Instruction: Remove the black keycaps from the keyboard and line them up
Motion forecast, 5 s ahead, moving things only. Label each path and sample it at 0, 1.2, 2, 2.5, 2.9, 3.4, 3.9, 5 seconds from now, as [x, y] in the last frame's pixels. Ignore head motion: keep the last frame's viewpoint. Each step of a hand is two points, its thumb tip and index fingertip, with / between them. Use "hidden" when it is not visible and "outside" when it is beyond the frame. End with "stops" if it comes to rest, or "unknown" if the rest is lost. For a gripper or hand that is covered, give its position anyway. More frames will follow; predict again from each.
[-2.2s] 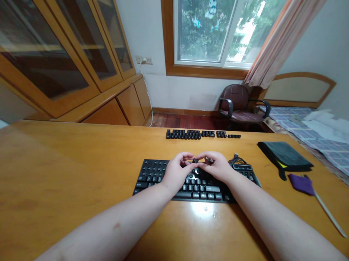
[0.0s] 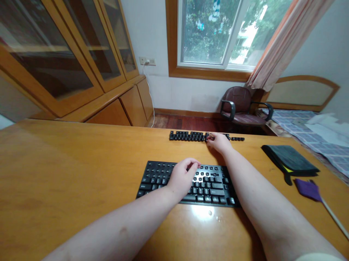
wire keycap puller: [210, 136] [208, 138] [206, 138] [208, 138] [208, 138] [210, 136] [210, 137] [204, 142]
right hand: [208, 142]/[208, 140] [206, 141]/[204, 139] [204, 142]/[202, 138] [206, 141]/[205, 138] [206, 141]/[204, 139] [208, 140]/[207, 137] [208, 141]/[207, 139] [203, 145]/[200, 144]

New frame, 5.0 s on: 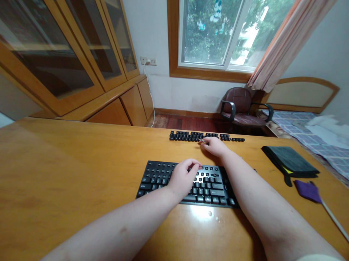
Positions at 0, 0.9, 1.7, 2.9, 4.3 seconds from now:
right hand: [203, 145]/[200, 144] [201, 146]/[198, 136] [203, 143]/[200, 141] [202, 143]/[200, 143] [205, 141]/[203, 138]

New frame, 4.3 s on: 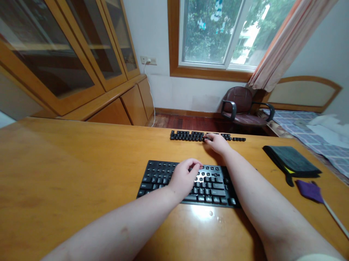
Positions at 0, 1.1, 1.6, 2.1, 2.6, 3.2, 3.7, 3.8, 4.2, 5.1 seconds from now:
wire keycap puller: [208, 138] [204, 141] [206, 139] [212, 136] [214, 136] [213, 137] [225, 152] [230, 158] [213, 167] [208, 173]
left hand: [199, 165]/[202, 168] [198, 165]/[202, 167] [198, 165]/[202, 167] [199, 165]/[202, 168] [198, 165]/[202, 167] [199, 165]/[203, 168] [213, 190]/[213, 178] [216, 196]/[213, 179] [212, 194]/[204, 178] [208, 188]/[206, 182]
right hand: [206, 140]/[204, 138] [203, 144]/[201, 143] [204, 142]/[202, 142] [210, 137]/[209, 137] [213, 140]/[212, 142] [211, 140]/[211, 141] unknown

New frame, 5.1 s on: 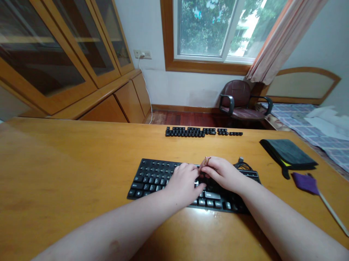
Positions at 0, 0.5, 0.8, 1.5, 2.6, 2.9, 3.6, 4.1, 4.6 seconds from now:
wire keycap puller: [203, 169] [207, 168] [207, 165] [210, 161] [206, 171] [206, 169] [209, 163] [212, 160] [212, 160]
left hand: [204, 184]/[202, 178] [203, 184]/[201, 179] [204, 184]/[201, 178] [205, 186]/[202, 173] [205, 183]/[201, 178] [204, 182]/[202, 177] [204, 179]/[202, 176] [202, 175]/[204, 169] [200, 174]/[203, 168]
right hand: [202, 171]/[202, 175] [202, 172]/[203, 175] [203, 168]/[203, 175] [206, 166]/[207, 171] [202, 176]/[202, 178] [202, 174]/[202, 177] [205, 165]/[204, 173] [207, 163]/[202, 168] [206, 163]/[201, 169]

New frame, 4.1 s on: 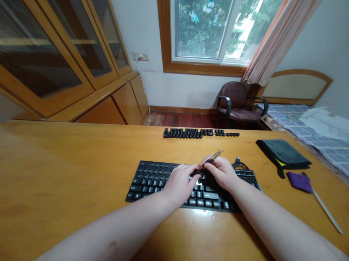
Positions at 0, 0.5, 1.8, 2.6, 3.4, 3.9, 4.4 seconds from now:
wire keycap puller: [209, 161] [209, 161] [212, 156] [210, 155] [210, 160] [213, 159] [214, 125]
black keycap: [195, 173] [195, 171] [195, 166] [198, 169] [195, 166] [199, 159] [210, 130]
left hand: [199, 176]/[201, 170] [197, 174]/[201, 169] [196, 169]/[198, 167] [199, 174]/[204, 169] [196, 170]/[194, 165] [200, 177]/[198, 163] [208, 190]/[206, 174]
right hand: [204, 164]/[199, 169] [203, 163]/[199, 170] [208, 157]/[205, 160] [204, 156]/[204, 160] [203, 164]/[200, 164] [203, 160]/[200, 159] [212, 132]/[211, 131]

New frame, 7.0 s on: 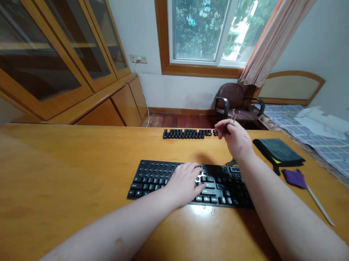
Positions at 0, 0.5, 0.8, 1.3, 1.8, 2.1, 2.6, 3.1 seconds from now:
black keyboard: [193, 183] [186, 182] stops
wire keycap puller: [228, 129] [203, 162] [200, 164] [202, 169] [209, 159] [211, 157] [209, 161] [213, 158]
left hand: [205, 187]/[203, 173] [198, 181]/[198, 170] [198, 181]/[200, 172] [200, 181]/[200, 175] [200, 177]/[199, 175] [199, 175]/[200, 168] [197, 172]/[200, 167] [196, 168]/[197, 165]
right hand: [227, 126]/[216, 127] [201, 159]/[201, 164] [199, 166]/[199, 170] [199, 174]/[198, 175] [203, 161]/[202, 168] [208, 158]/[203, 164] [205, 162]/[199, 166] [210, 160]/[206, 162]

